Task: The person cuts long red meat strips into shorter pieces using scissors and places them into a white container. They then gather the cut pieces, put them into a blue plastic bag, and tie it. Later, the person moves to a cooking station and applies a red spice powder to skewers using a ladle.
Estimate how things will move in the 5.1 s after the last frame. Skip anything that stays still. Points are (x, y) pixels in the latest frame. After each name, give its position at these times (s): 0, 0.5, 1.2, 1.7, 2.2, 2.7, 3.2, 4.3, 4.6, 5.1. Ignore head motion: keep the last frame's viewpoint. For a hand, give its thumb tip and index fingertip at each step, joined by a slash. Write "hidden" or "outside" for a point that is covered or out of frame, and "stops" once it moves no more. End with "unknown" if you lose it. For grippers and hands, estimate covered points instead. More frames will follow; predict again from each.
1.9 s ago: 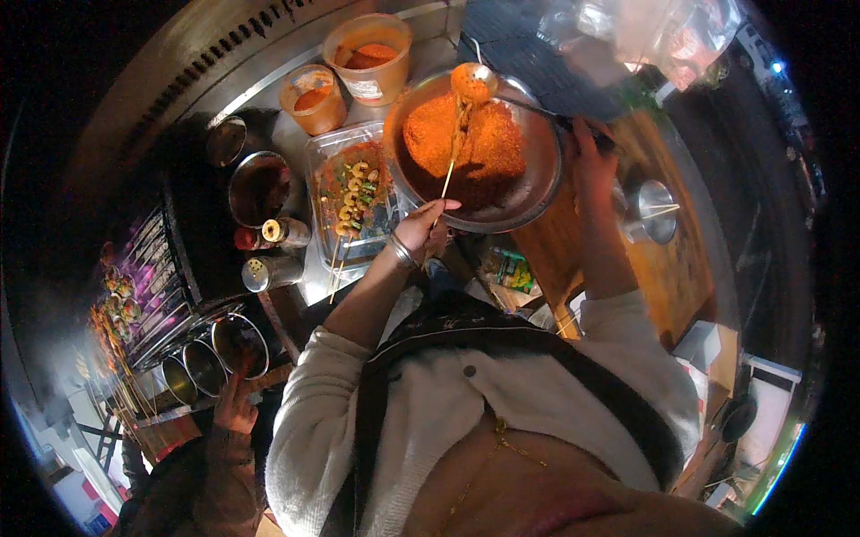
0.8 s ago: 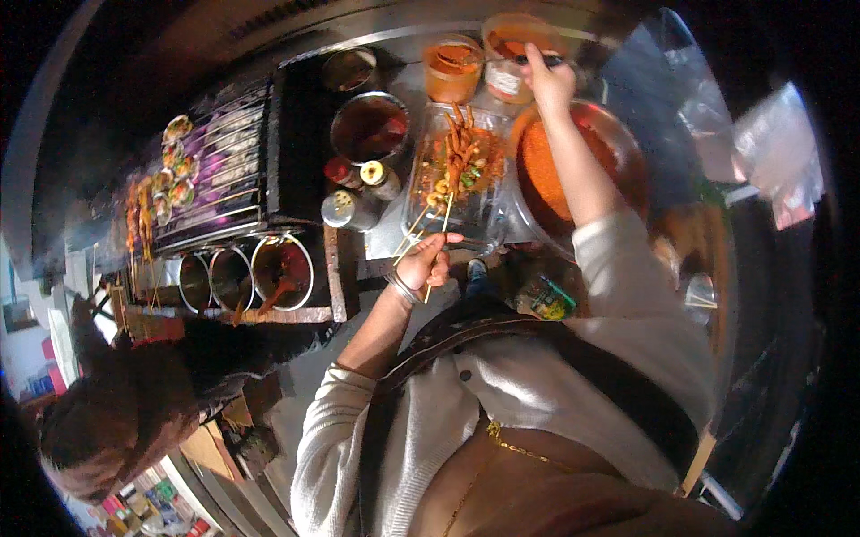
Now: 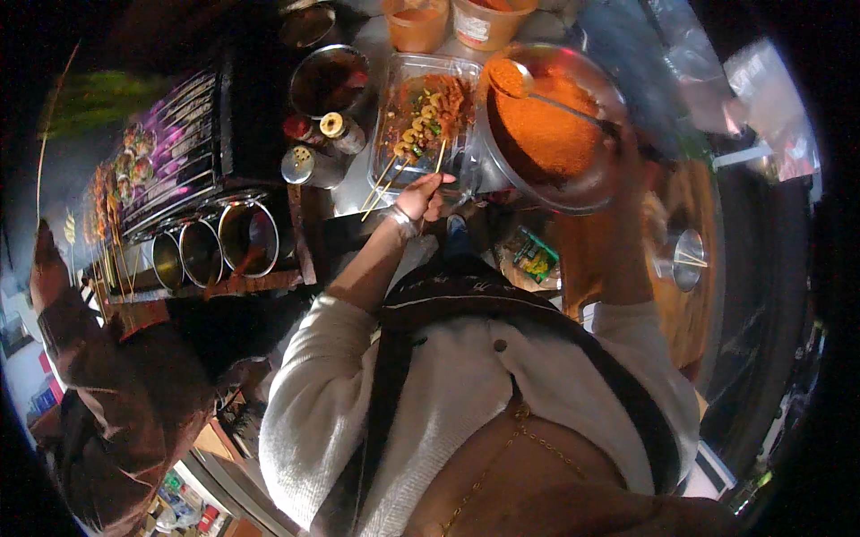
metal ladle with black handle: (551, 102) (469, 123) (570, 108) (477, 119) (464, 104) (496, 78) (445, 98) (476, 88) (499, 105) (464, 26)
green chive skewer: (102, 102) (102, 102) (102, 102) (102, 102) (102, 102) (412, 106) (405, 112) (434, 109) (429, 110) (426, 71)
left hand: (438, 177)/(451, 180) (379, 189)/(373, 191) (377, 225)/(377, 228) (370, 214)/(352, 199) (352, 213)/(349, 210) (373, 186)/(373, 185) (365, 184)/(367, 186) (447, 187)/(448, 191) (444, 180)/(450, 174) (396, 172)/(406, 156)
right hand: (625, 126)/(626, 120) (524, 121)/(522, 121) (623, 133)/(620, 133) (531, 121)/(528, 118) (520, 103)/(517, 104) (563, 88)/(556, 88) (500, 99)/(498, 96) (524, 99)/(522, 97) (552, 107)/(547, 105) (475, 47)/(481, 42)

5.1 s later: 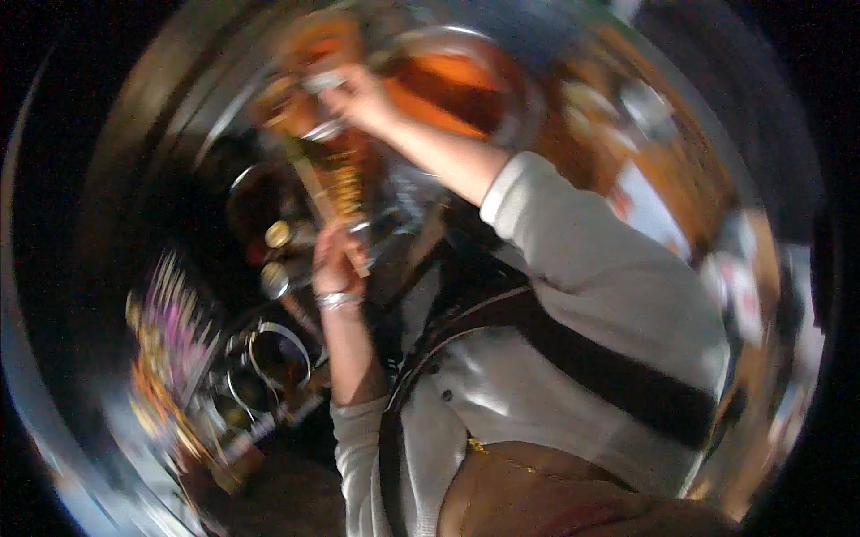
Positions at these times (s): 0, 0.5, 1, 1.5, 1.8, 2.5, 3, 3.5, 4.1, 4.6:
metal ladle with black handle: (312, 89) hidden hidden hidden hidden hidden (278, 95) (334, 56) (461, 25) (472, 46)
green chive skewer: (298, 150) (578, 147) (681, 242) (644, 231) (644, 231) hidden hidden hidden hidden hidden
skewer of round golden pieces: (347, 181) (347, 181) (347, 181) (347, 181) (347, 181) (347, 181) (342, 181) (338, 145) (411, 86) (411, 89)
meat and green pepper skewer: (346, 198) (346, 198) (346, 198) (346, 198) (346, 198) (346, 198) (341, 179) (337, 142) (420, 73) (435, 80)
left hand: (340, 236)/(342, 219) (480, 266)/(493, 236) (624, 264)/(630, 261) (615, 282)/(615, 274) (557, 282)/(556, 264) (359, 242)/(343, 246) (359, 244)/(364, 240) (366, 224)/(371, 215) (420, 154)/(426, 152) (418, 146)/(433, 148)
right hand: (331, 98)/(334, 89) (593, 263)/(594, 263) (618, 322)/(613, 322) (621, 337)/(615, 337) (601, 291)/(599, 291) (293, 78)/(302, 61) (280, 94)/(278, 91) (346, 41)/(344, 42) (514, 22)/(509, 19) (537, 41)/(531, 35)

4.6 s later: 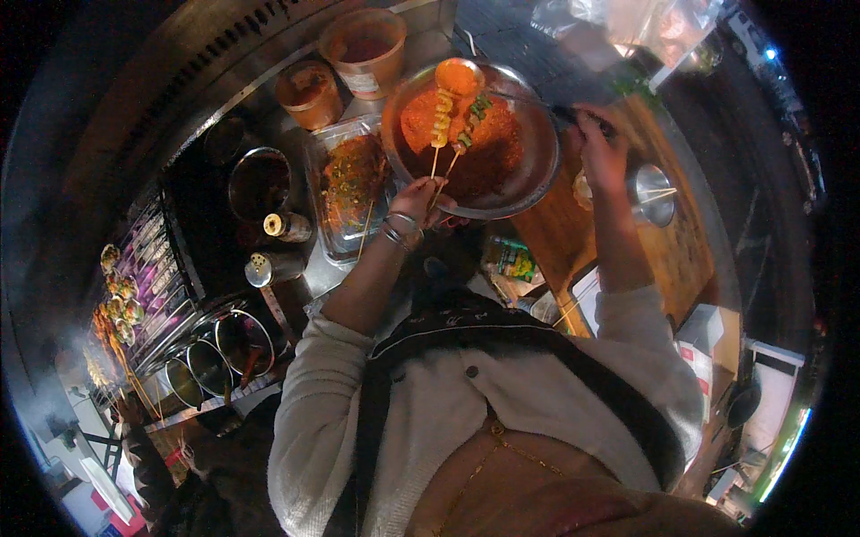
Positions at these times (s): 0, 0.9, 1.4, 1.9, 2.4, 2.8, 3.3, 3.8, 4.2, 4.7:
metal ladle with black handle: (517, 99) (521, 90) (528, 111) (548, 100) (522, 131) (525, 102) (517, 125) (370, 55) (322, 75) (478, 84)
skewer of round golden pieces: (442, 118) (444, 123) (433, 103) (433, 118) (419, 90) (414, 110) (419, 117) (348, 158) (302, 174) (402, 114)
meat and green pepper skewer: (472, 122) (470, 129) (456, 118) (463, 119) (449, 119) (454, 123) (443, 128) (375, 145) (332, 167) (426, 114)
left hand: (432, 177)/(445, 182) (429, 192)/(444, 197) (436, 172)/(444, 174) (434, 192)/(443, 192) (436, 167)/(435, 166) (426, 192)/(428, 191) (427, 183)/(436, 188) (377, 229)/(387, 231) (344, 244)/(356, 243) (408, 187)/(419, 191)
right hand: (580, 115)/(576, 107) (581, 111)/(576, 104) (593, 134)/(590, 125) (596, 127)/(593, 120) (578, 150)/(578, 141) (577, 121)/(576, 113) (578, 138)/(577, 131) (399, 41)/(401, 43) (327, 46)/(345, 56) (532, 85)/(532, 81)

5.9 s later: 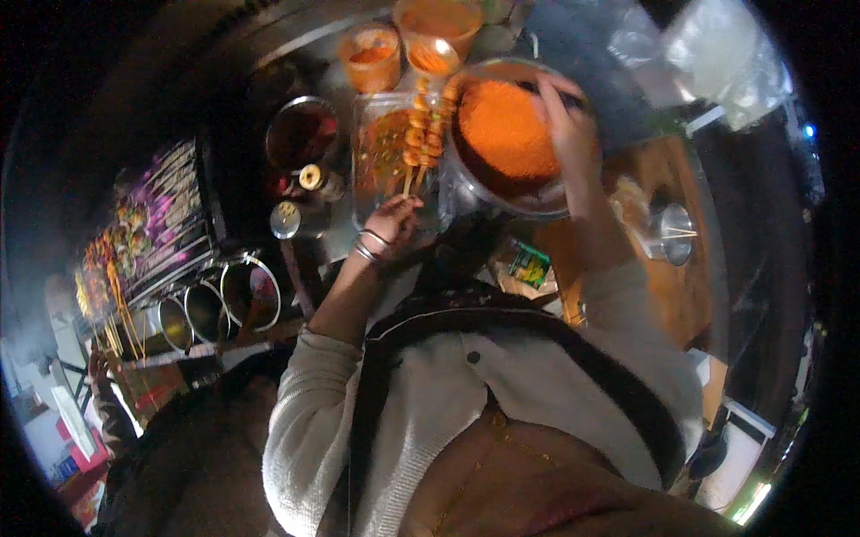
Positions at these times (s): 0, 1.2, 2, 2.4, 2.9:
red squid skewer: hidden (385, 145) (608, 299) hidden hidden
skewer of round golden pieces: (417, 128) (381, 135) (607, 288) hidden hidden
meat and green pepper skewer: (437, 132) hidden (605, 298) hidden hidden
left hand: (411, 198)/(419, 205) (362, 182)/(367, 182) (563, 319)/(561, 330) (573, 349)/(568, 334) (424, 340)/(409, 324)
right hand: (542, 89)/(543, 84) (571, 337)/(569, 338) (577, 348)/(576, 350) (589, 354)/(594, 351) (555, 254)/(554, 252)

